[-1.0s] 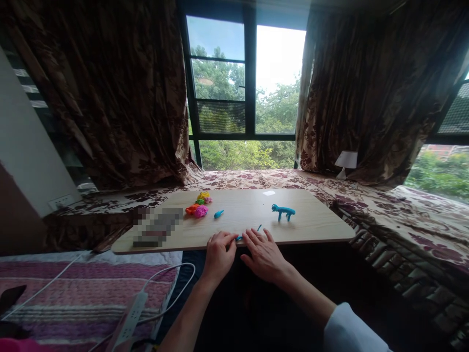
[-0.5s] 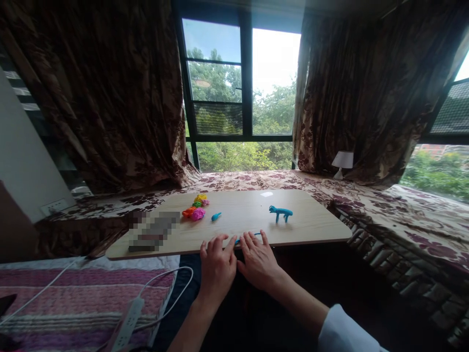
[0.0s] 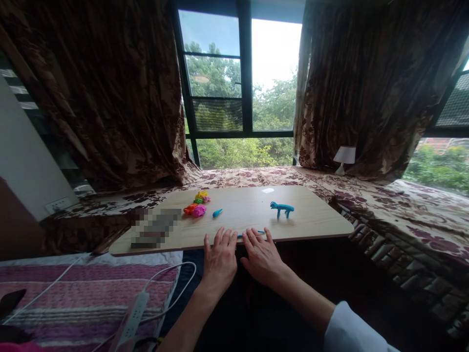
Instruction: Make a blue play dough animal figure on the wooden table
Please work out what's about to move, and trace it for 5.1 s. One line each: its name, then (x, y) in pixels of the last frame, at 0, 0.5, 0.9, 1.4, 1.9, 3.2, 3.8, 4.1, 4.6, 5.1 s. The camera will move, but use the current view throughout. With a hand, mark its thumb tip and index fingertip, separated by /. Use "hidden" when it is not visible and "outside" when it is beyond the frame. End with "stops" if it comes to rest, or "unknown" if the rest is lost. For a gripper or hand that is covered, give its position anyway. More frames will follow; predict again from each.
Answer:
left hand: (232, 251)/(239, 233) (232, 253)/(239, 235) (230, 254)/(240, 234) (231, 255)/(240, 235) (230, 256)/(238, 234) (219, 258)/(227, 234) (223, 251)/(229, 227) (227, 249)/(233, 229) stops
right hand: (242, 258)/(242, 234) (245, 261)/(243, 235) (247, 261)/(244, 235) (250, 261)/(245, 235) (249, 260)/(245, 234) (239, 255)/(237, 231) (240, 248)/(237, 226) (249, 249)/(243, 228) stops

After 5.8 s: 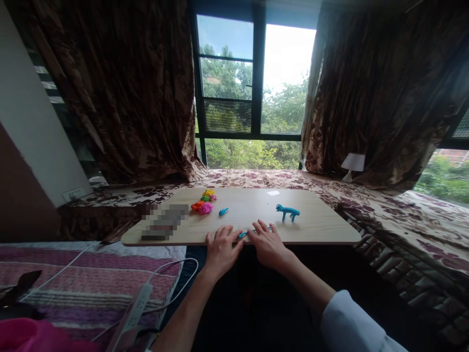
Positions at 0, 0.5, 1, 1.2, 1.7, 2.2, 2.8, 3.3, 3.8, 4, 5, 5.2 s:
small piece of blue play dough: (248, 232) (249, 233) (253, 230) (252, 233) (252, 232) (254, 233) (254, 233) (256, 232) (256, 231) (255, 235) (277, 233) (276, 231)
left hand: (242, 240)/(243, 232) (240, 237)/(242, 235) (236, 237)/(238, 236) (235, 237)/(237, 236) (236, 238)/(237, 237) (235, 238)/(237, 237) (236, 239)/(238, 237) (235, 238)/(237, 237) (235, 238)/(237, 237) (234, 237)/(236, 237) (258, 234)/(260, 234) (257, 234)/(260, 234)
right hand: (258, 247)/(250, 231) (262, 246)/(252, 233) (276, 235)/(264, 223) (272, 240)/(258, 228) (265, 236)/(256, 228) (274, 241)/(263, 229) (273, 233)/(263, 225) (279, 241)/(269, 229) (279, 242)/(270, 231) (276, 230)/(272, 230) (304, 232)/(294, 229) (290, 240)/(286, 226)

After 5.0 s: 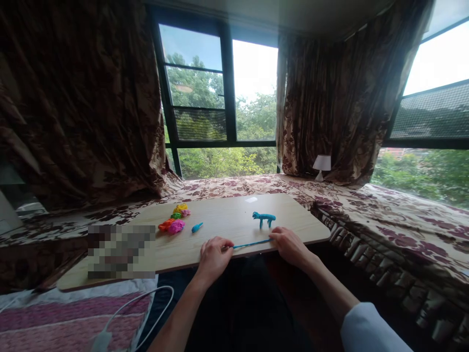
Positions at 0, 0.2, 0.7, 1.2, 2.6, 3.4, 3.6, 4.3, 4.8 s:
small piece of blue play dough: (251, 243) (250, 242) (241, 247) (241, 247) (241, 245) (239, 248) (241, 246) (238, 247) (243, 245)
left hand: (231, 248)/(235, 247) (231, 248)/(234, 247) (230, 249)/(233, 248) (230, 249)/(233, 246) (229, 259)/(232, 236) (231, 262)/(236, 241) stops
right hand: (277, 238)/(269, 236) (264, 249)/(260, 235) (241, 265)/(240, 243) (239, 269)/(238, 243) (240, 270)/(236, 242) (250, 268)/(243, 243) (251, 264)/(242, 244) (247, 262)/(240, 243) (260, 259)/(250, 239)

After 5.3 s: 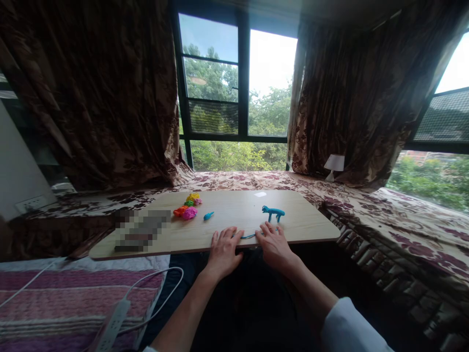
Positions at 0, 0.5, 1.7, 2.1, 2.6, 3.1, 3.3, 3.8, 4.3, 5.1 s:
right hand: (264, 248)/(257, 233) (271, 247)/(262, 227) (275, 244)/(265, 226) (279, 249)/(267, 234) (275, 247)/(265, 233) (287, 239)/(273, 227) (284, 245)/(271, 232) (280, 246)/(270, 232) (281, 245)/(271, 232) (286, 241)/(275, 231)

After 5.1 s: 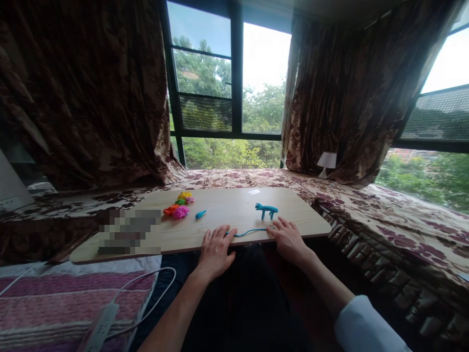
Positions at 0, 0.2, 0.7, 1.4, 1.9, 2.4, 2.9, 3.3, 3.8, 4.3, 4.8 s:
small piece of blue play dough: (252, 230) (253, 231) (254, 230) (251, 231) (242, 231) (236, 238) (237, 248) (238, 247) (233, 247) stops
left hand: (232, 251)/(238, 232) (232, 252)/(238, 232) (232, 251)/(238, 230) (229, 235)/(232, 228) (230, 235)/(233, 234) (231, 248)/(233, 243) (233, 250)/(237, 243) (235, 250)/(237, 242) (232, 250)/(232, 246) (230, 249)/(231, 245) (229, 246)/(231, 244)
right hand: (278, 239)/(267, 230) (278, 239)/(268, 229) (290, 241)/(276, 228) (285, 239)/(272, 227) (257, 234)/(249, 227) (245, 233)/(244, 230) (240, 245)/(239, 239) (243, 243)/(241, 240) (238, 250)/(235, 246) (237, 252)/(235, 246) (234, 246)/(234, 245)

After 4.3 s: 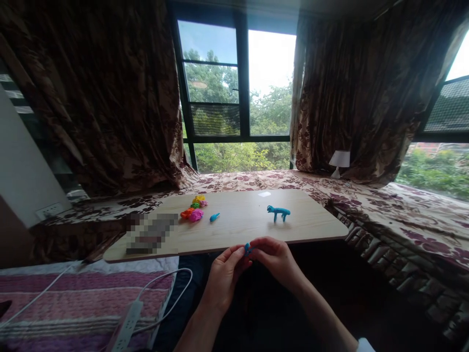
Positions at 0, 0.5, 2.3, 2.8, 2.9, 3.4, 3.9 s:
small piece of blue play dough: (248, 248) (246, 245) hidden hidden hidden (243, 200) (249, 196)
blue play dough animal figure: (278, 211) (278, 211) (250, 189) (251, 193) stops
right hand: (252, 253)/(250, 246) (249, 247)/(248, 245) (250, 186)/(246, 183) (250, 187)/(246, 183) (252, 186)/(247, 180) (249, 199)/(244, 196) (250, 198)/(248, 198)

